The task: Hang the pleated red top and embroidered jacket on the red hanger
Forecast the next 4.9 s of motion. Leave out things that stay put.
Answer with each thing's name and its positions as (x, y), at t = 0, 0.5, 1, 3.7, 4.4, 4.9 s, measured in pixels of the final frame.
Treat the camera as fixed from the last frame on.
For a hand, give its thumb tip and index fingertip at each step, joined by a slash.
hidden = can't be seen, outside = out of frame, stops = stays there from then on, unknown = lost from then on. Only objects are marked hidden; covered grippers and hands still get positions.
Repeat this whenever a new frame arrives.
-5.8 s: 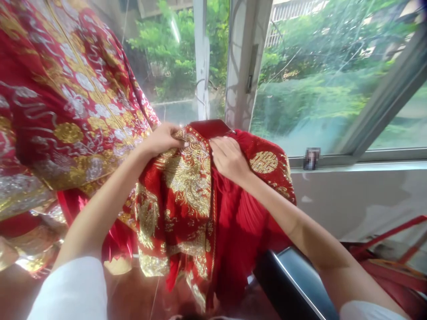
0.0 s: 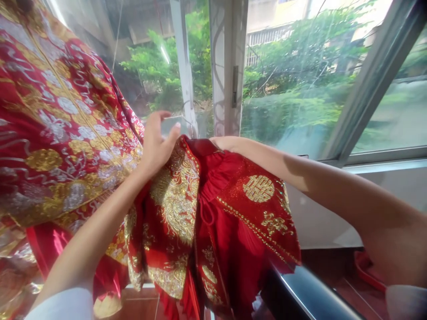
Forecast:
red jacket with gold phoenix embroidery: (170, 209) (171, 209) (171, 211) (184, 209) (179, 218) (177, 204)

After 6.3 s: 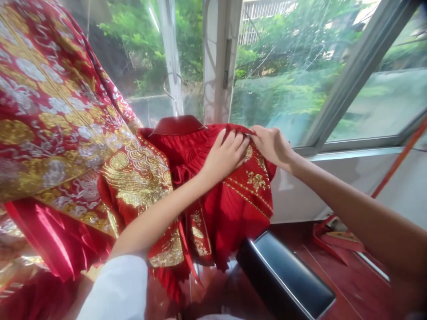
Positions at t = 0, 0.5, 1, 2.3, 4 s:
red jacket with gold phoenix embroidery: (150, 187) (185, 179) (199, 189) (192, 185) (193, 193)
right hand: (250, 135)/(245, 139) (232, 204)/(224, 199) (197, 130)/(200, 136) (214, 210)/(218, 196) (238, 128)/(232, 136)

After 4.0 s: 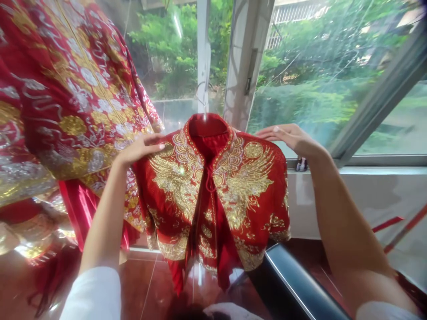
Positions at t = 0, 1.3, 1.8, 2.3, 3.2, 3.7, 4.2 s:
red jacket with gold phoenix embroidery: (213, 188) (214, 176) (215, 170) (216, 169) (214, 169) stops
left hand: (166, 149)/(169, 143) (206, 238)/(208, 233) (185, 250)/(187, 255) (200, 249)/(199, 249) (214, 258)/(212, 257) (214, 255)/(215, 258) unknown
right hand: (264, 131)/(255, 139) (211, 216)/(212, 210) (235, 257)/(243, 253) unknown

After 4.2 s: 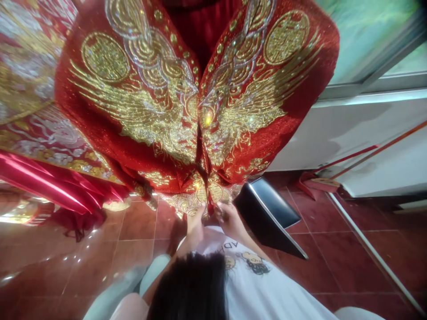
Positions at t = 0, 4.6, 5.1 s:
red jacket with gold phoenix embroidery: (202, 111) (202, 130) (202, 130)

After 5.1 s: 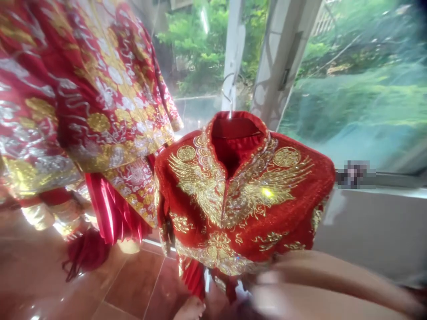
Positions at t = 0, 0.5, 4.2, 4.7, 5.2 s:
pleated red top: (197, 277) (197, 277) (219, 213) (218, 203) (223, 197)

